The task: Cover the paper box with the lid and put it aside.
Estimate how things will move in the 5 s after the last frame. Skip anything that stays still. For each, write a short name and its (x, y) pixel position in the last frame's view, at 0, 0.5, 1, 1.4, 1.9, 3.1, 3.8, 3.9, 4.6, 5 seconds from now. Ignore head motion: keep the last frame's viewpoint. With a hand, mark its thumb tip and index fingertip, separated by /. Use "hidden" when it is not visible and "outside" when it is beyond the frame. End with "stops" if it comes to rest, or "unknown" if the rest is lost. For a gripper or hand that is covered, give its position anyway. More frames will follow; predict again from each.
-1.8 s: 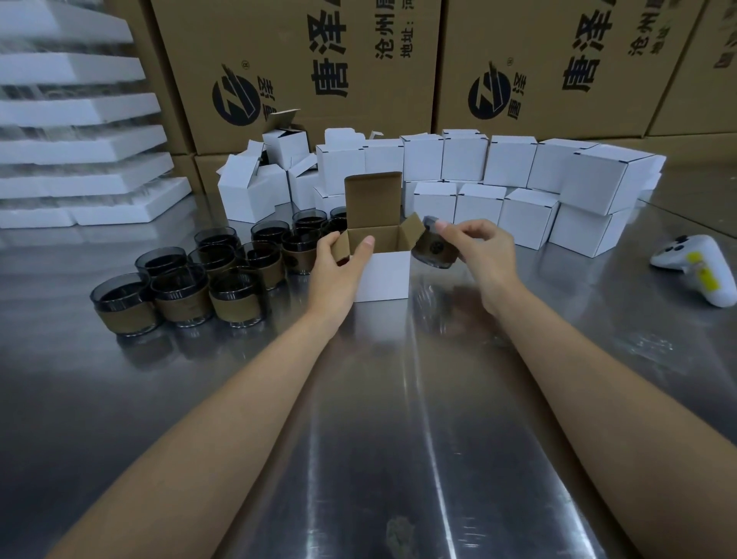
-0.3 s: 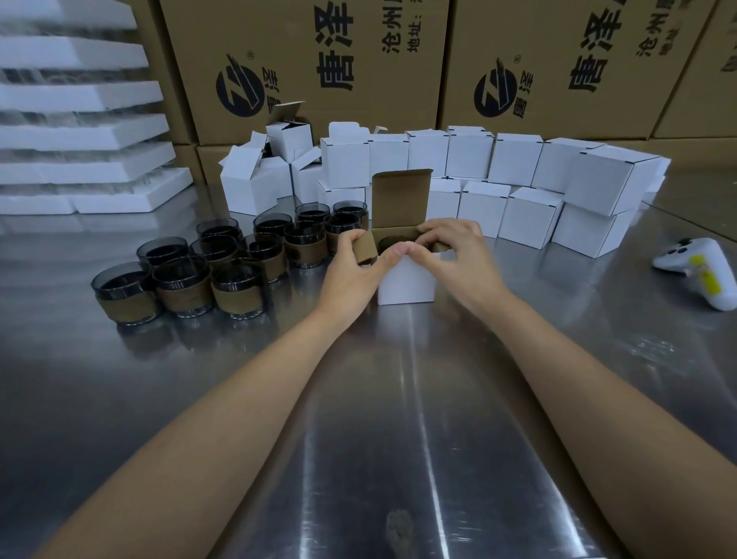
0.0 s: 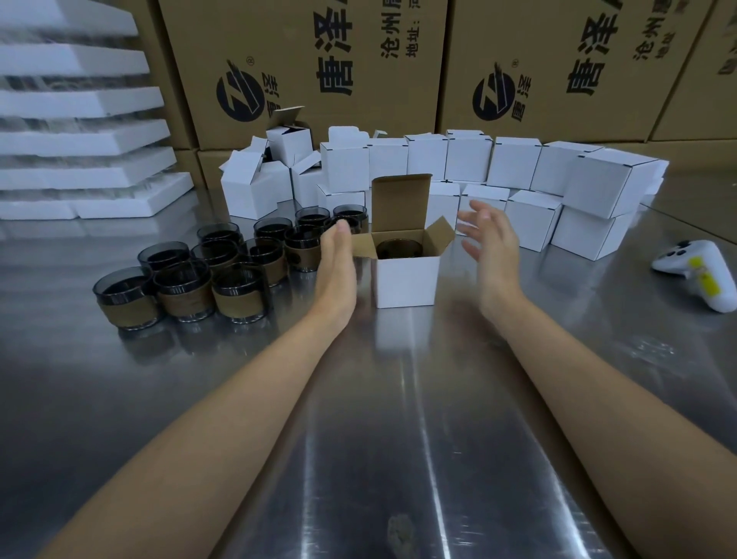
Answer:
white paper box: (405, 272) (404, 273) (398, 278) (399, 277) (395, 278) (392, 276) (395, 210) (389, 219) (392, 201) (392, 201)
left hand: (340, 221)/(352, 224) (340, 228)/(368, 230) (378, 248)/(383, 230) (372, 244)/(386, 239) (380, 231)/(395, 243) (388, 252)/(369, 222) (376, 248)/(385, 245) (374, 247)/(388, 247) (377, 252)/(395, 256) (358, 250)/(368, 236)
right hand: (477, 213)/(465, 206) (423, 244)/(422, 227) (415, 248)/(411, 225) (416, 242)/(405, 225) (401, 250)/(400, 233) (394, 288)/(396, 242) (400, 223)/(408, 195) (400, 223)/(405, 202) (385, 241)/(374, 213) (377, 248)/(369, 240)

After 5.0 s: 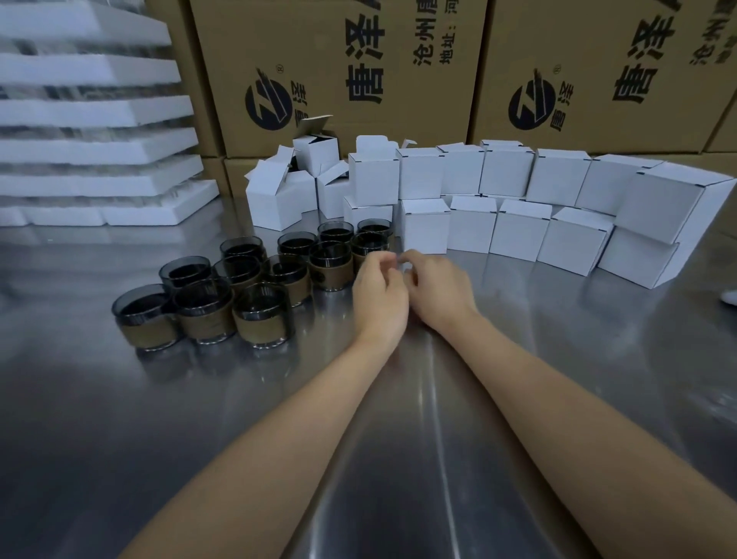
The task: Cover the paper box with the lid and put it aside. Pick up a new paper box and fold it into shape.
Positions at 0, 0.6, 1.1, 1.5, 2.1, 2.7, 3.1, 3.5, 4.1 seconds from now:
white paper box: (274, 203) (274, 203) (265, 191) (275, 134) (418, 302) (415, 294) (411, 293) (413, 291) (429, 297)
left hand: (388, 270)/(399, 256) (295, 183)/(282, 184) (289, 188)/(266, 185) (282, 141)/(238, 126) (426, 272)/(397, 237) (414, 266)/(383, 239) (395, 250)/(370, 237) (358, 269)/(368, 243) (386, 263)/(401, 249)
right hand: (408, 268)/(398, 258) (383, 285)/(391, 281) (381, 286)/(384, 283) (387, 281)/(388, 284) (444, 258)/(438, 247) (464, 251)/(462, 241) (451, 264)/(442, 294) (449, 264)/(442, 253) (464, 261)/(451, 224)

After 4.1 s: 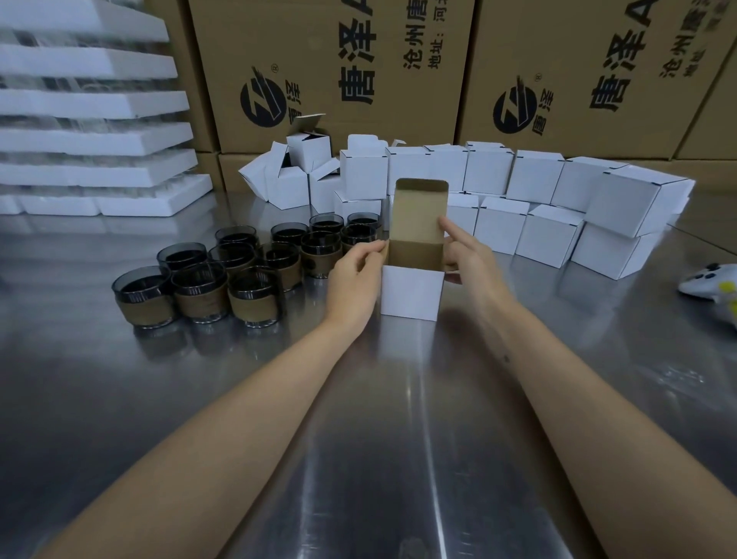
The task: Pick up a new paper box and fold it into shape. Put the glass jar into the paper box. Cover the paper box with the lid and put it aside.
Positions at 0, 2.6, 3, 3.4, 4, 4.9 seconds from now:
glass jar with brown sleeve: (253, 296) (418, 218) (409, 263) (407, 261) (407, 261) hidden
left hand: (373, 251)/(386, 239) (434, 294)/(392, 238) (430, 290)/(384, 237) (421, 289)/(381, 232) (365, 240)/(384, 244) (378, 258)/(391, 250)
right hand: (444, 250)/(433, 216) (436, 212)/(432, 210) (416, 249)/(413, 257) (493, 245)/(489, 224) (428, 258)/(429, 239) (443, 242)/(418, 245)

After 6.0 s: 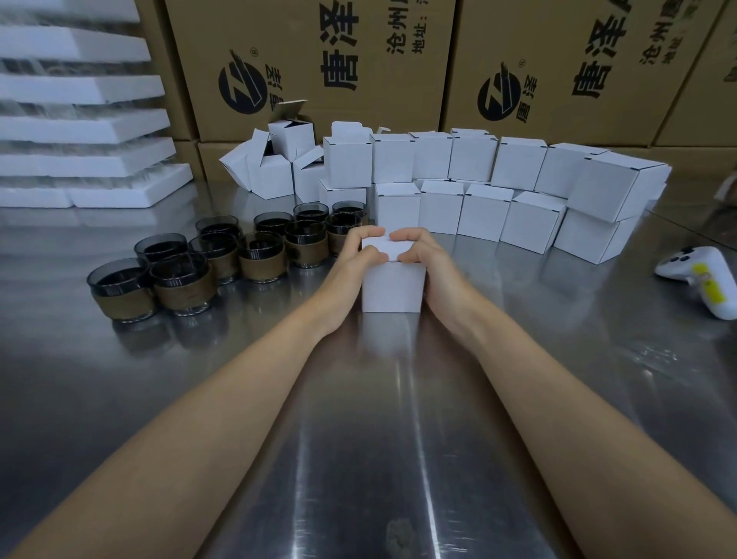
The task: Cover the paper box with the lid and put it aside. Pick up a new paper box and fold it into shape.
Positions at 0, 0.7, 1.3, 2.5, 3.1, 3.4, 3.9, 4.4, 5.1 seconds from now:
white paper box: (391, 277) (413, 236) (441, 170) (445, 165) stops
white paper box: (309, 177) (309, 177) (309, 177) (309, 177) (309, 177) (316, 171) (298, 141) (358, 180) (392, 258)
left hand: (388, 256)/(393, 235) (394, 241)/(375, 222) (394, 274)/(406, 261) (319, 165)/(331, 158) (301, 169)/(311, 161) (305, 171)/(313, 166) (295, 155)/(273, 125) (369, 202)/(327, 172) (387, 244)/(365, 214)
right hand: (398, 260)/(386, 242) (411, 253)/(435, 211) (446, 176)/(471, 153) (362, 259)/(361, 263) (343, 248)/(344, 246) (341, 246)/(340, 248) (346, 245)/(344, 249) (430, 253)/(414, 245) (406, 234)/(417, 219)

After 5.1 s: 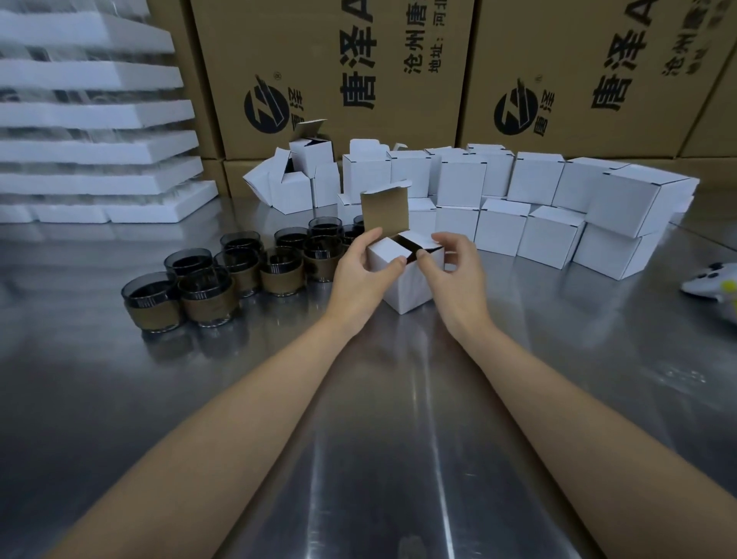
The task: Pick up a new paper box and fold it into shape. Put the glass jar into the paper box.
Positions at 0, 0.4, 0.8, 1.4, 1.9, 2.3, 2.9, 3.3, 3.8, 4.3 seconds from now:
white paper box: (407, 273) (412, 282) (397, 286) (396, 279) (407, 283) (406, 286) (396, 285) (414, 272) (418, 272) (401, 282)
glass jar with brown sleeve: (324, 259) (324, 259) (324, 259) (324, 259) (324, 259) (324, 259) (324, 261) (325, 262) (325, 263) (348, 179)
left hand: (402, 259)/(381, 229) (396, 259)/(379, 231) (399, 253)/(368, 228) (358, 257)/(377, 241) (388, 257)/(379, 239) (385, 261)/(383, 243) (342, 240)/(357, 233) (348, 262)/(356, 235) (366, 278)/(331, 236) (375, 197)/(319, 150)
right hand: (421, 250)/(431, 235) (464, 251)/(459, 239) (434, 261)/(427, 290) (435, 250)/(422, 273) (441, 258)/(424, 232) (438, 251)/(426, 242) (392, 292)/(429, 243) (409, 275)/(452, 239) (417, 274)/(459, 240) (396, 291)/(430, 243)

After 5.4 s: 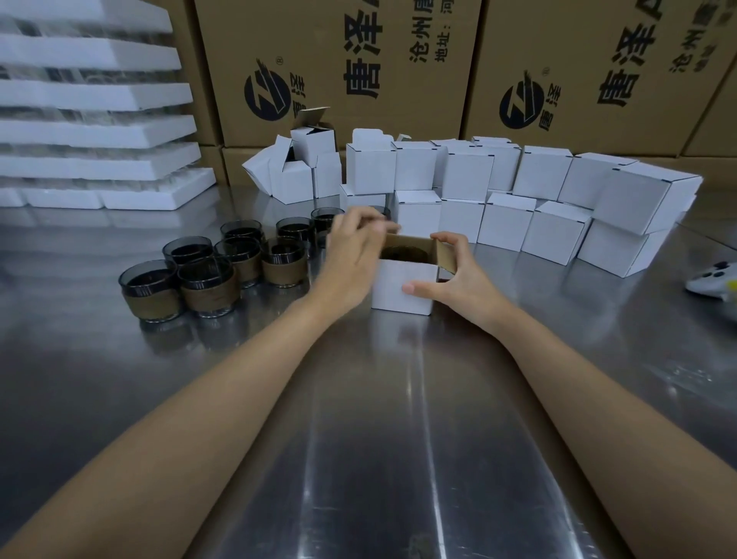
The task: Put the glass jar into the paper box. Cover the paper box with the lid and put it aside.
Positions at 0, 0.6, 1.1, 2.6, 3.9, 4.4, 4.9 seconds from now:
left hand: (379, 219)/(398, 224) (361, 240)/(378, 246) (371, 233)/(381, 238) (372, 250)/(393, 244) (386, 254)/(401, 244) (373, 238)/(392, 232) (381, 239)/(385, 227)
right hand: (402, 286)/(429, 237) (420, 264)/(450, 227) (416, 261)/(439, 220) (441, 229)/(422, 229) (419, 248)/(420, 241) (437, 236)/(434, 244) (397, 279)/(413, 243)

